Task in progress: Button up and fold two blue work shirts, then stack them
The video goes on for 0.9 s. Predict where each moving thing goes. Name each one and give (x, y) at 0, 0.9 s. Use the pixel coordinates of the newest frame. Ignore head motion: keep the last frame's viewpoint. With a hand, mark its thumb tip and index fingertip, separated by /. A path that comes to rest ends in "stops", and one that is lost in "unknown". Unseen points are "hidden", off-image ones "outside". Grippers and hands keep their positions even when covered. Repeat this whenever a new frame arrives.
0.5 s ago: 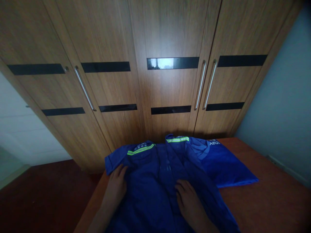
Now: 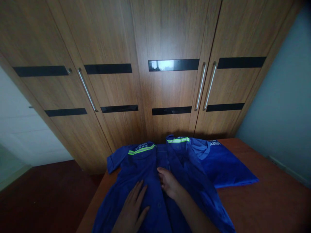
right hand: (158, 169)/(156, 171) (188, 207)/(182, 188)

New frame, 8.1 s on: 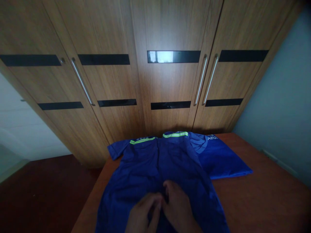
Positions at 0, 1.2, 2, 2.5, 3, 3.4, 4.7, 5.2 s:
right hand: (163, 195)/(162, 190) (170, 187)/(166, 184) (170, 193)/(165, 185) (170, 196)/(165, 184) (165, 203)/(163, 183) (168, 192)/(163, 186) (172, 214)/(165, 210) (171, 210)/(163, 209)

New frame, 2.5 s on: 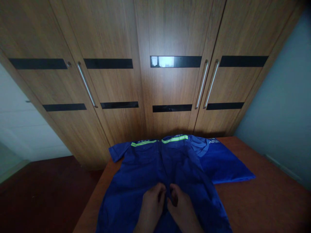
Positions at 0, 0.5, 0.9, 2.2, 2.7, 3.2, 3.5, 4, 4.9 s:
right hand: (171, 200)/(167, 188) (166, 208)/(164, 187) (170, 196)/(164, 189) (174, 219)/(167, 215) (173, 215)/(164, 213) (165, 200)/(161, 200) (162, 177)/(161, 172) (168, 172)/(165, 173) (168, 167)/(168, 166)

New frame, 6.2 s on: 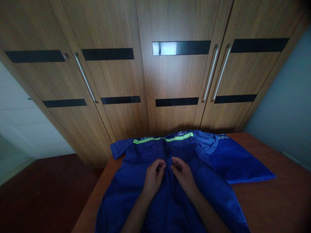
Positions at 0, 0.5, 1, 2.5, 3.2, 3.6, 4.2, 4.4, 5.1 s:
left hand: (166, 166)/(167, 167) (164, 167)/(167, 167) (165, 164)/(164, 167) (167, 171)/(168, 173) (165, 172)/(167, 172) (162, 175)/(164, 177) (160, 155)/(162, 154) (163, 153)/(165, 153) (163, 152)/(162, 154)
right hand: (172, 166)/(170, 159) (169, 170)/(166, 162) (168, 170)/(164, 164) (170, 165)/(170, 164) (172, 171)/(168, 170) (173, 174)/(168, 168) (167, 152)/(166, 151) (167, 153)/(166, 148) (172, 152)/(170, 153)

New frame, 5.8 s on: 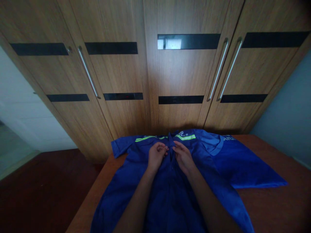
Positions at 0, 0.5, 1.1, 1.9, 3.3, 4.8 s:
right hand: (174, 148)/(174, 142) (173, 147)/(174, 143) (170, 149)/(168, 145) (172, 149)/(172, 148) (176, 152)/(175, 145) (172, 154)/(170, 145)

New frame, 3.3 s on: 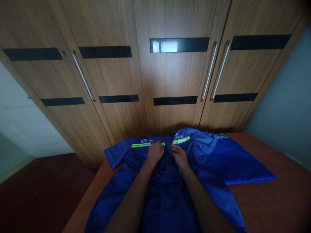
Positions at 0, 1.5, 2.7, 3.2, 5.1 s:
blue work shirt with neon reflective stripes: (165, 182) (165, 180) (165, 180) (165, 180) (152, 187)
left hand: (163, 146)/(162, 145) (163, 150)/(167, 149) (165, 148)/(163, 149) (163, 149)/(161, 149) (114, 156)/(111, 159)
right hand: (172, 153)/(171, 146) (167, 155)/(165, 146) (168, 151)/(164, 148) (167, 150)/(165, 146) (198, 154)/(197, 157)

